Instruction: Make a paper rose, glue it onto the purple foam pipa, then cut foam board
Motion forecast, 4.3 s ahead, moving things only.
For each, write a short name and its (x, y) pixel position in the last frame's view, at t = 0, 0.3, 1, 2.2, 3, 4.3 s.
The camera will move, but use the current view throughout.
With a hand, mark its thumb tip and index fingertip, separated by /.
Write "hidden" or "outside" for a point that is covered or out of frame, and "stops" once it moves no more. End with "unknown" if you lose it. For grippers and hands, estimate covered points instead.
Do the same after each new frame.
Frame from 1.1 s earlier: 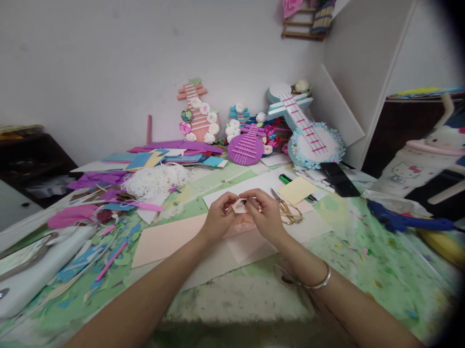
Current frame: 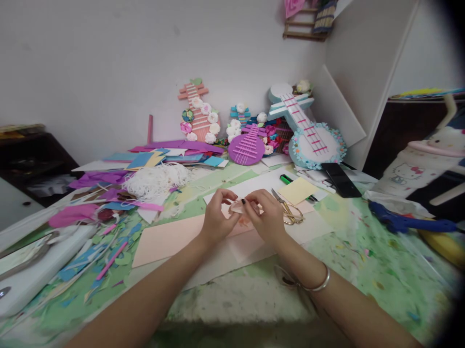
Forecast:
left hand: (239, 207)/(235, 200) (237, 207)/(244, 209) (236, 207)/(241, 209) (239, 207)/(240, 198) (234, 207)/(235, 200) (230, 208)/(238, 203)

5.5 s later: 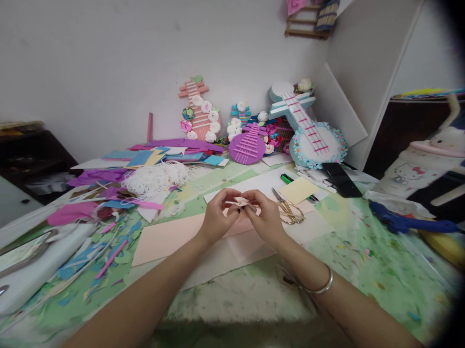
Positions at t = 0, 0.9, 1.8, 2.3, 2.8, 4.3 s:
peach paper rose: (241, 203) (242, 207) (242, 206) (240, 210) (239, 216) (236, 218)
left hand: (239, 208)/(241, 197) (238, 207)/(242, 203) (243, 203)/(237, 198) (239, 205)/(234, 200) (240, 203)/(236, 202) (234, 210)/(232, 206)
right hand: (248, 206)/(242, 199) (247, 208)/(240, 200) (244, 203)/(243, 200) (243, 203)/(248, 202) (242, 203)/(243, 204) (248, 209)/(240, 210)

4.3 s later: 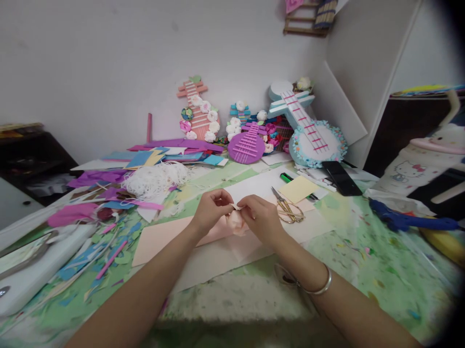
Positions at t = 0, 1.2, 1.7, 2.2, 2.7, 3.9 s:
peach paper rose: (235, 217) (239, 200) (235, 209) (233, 207) (237, 211) (233, 216)
left hand: (233, 209)/(231, 205) (239, 205)/(235, 196) (239, 208)/(237, 196) (236, 209)/(235, 199) (236, 208)/(237, 201) (231, 210)/(232, 208)
right hand: (247, 208)/(239, 210) (246, 204)/(245, 190) (247, 206)/(244, 196) (245, 206)/(246, 190) (244, 203)/(242, 192) (236, 209)/(235, 207)

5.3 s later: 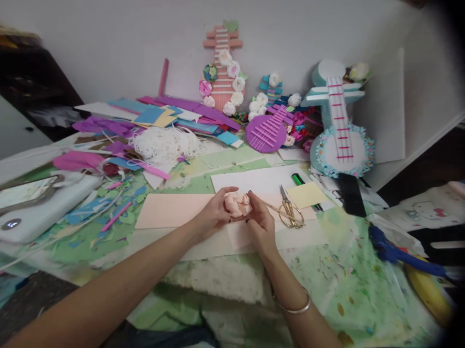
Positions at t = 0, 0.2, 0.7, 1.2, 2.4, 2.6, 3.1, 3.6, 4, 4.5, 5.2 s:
left hand: (230, 222)/(239, 190) (234, 223)/(242, 192) (243, 221)/(244, 195) (246, 220)/(245, 190) (240, 204)/(243, 204) (234, 209)/(243, 205) (235, 209)/(239, 206) (238, 205)/(242, 199) (247, 233)/(248, 193) (238, 210)/(240, 186) (247, 207)/(249, 198)
right hand: (247, 217)/(251, 193) (245, 215)/(249, 194) (247, 209)/(251, 192) (245, 206)/(249, 196) (240, 208)/(242, 205) (241, 209)/(242, 208) (245, 211)/(246, 213) (252, 210)/(244, 209) (254, 210)/(245, 209) (253, 208)/(251, 199) (248, 209)/(243, 203)

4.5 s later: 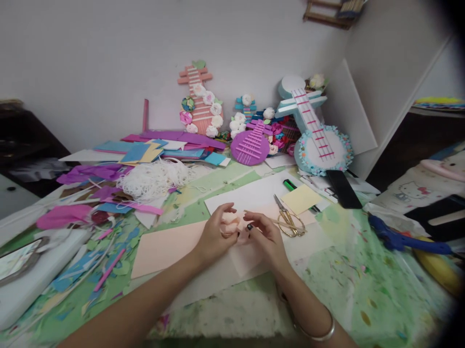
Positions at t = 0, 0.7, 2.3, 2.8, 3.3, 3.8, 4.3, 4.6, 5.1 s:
peach paper rose: (230, 225) (230, 225) (232, 214) (206, 191) (220, 193) (216, 204) (221, 219) (225, 221) (224, 223)
purple foam pipa: (251, 146) (251, 146) hidden (250, 195) (249, 218) (245, 228) (242, 259) stops
left hand: (236, 232)/(234, 206) (243, 228)/(244, 217) (233, 227)/(225, 201) (213, 200)/(205, 178) (232, 203)/(217, 181) (235, 218)/(208, 180) (233, 234)/(222, 204) (232, 240)/(222, 205) (233, 242)/(223, 206)
right hand: (250, 227)/(246, 217) (245, 229)/(239, 224) unknown

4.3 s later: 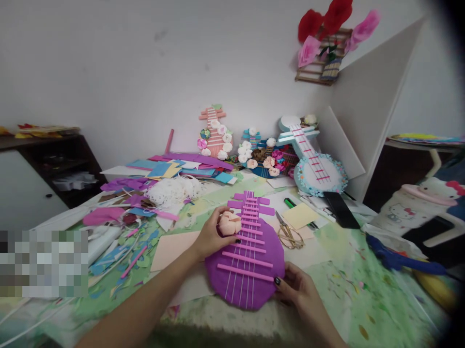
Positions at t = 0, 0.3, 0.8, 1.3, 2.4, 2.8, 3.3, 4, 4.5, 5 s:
blue hot glue gun: (396, 259) (396, 259) (396, 259) (396, 259) (396, 259) (387, 257) (394, 249) (426, 233) (344, 216) (288, 202)
left hand: (238, 237)/(231, 211) (238, 241)/(230, 212) (238, 243)/(231, 213) (236, 239)/(232, 217) (236, 240)/(231, 219) (233, 238)/(229, 219) (234, 239)/(228, 218) (230, 229)/(225, 207) (242, 234)/(237, 212) (243, 223)/(239, 218)
right hand: (274, 278)/(272, 273) (275, 286)/(272, 283) (272, 292)/(274, 297) (274, 284)/(285, 301) (423, 293)/(433, 292) (406, 266)/(393, 251) (409, 264)/(402, 252) (415, 239)/(405, 238) (329, 225)/(323, 222) (280, 209)/(277, 219)

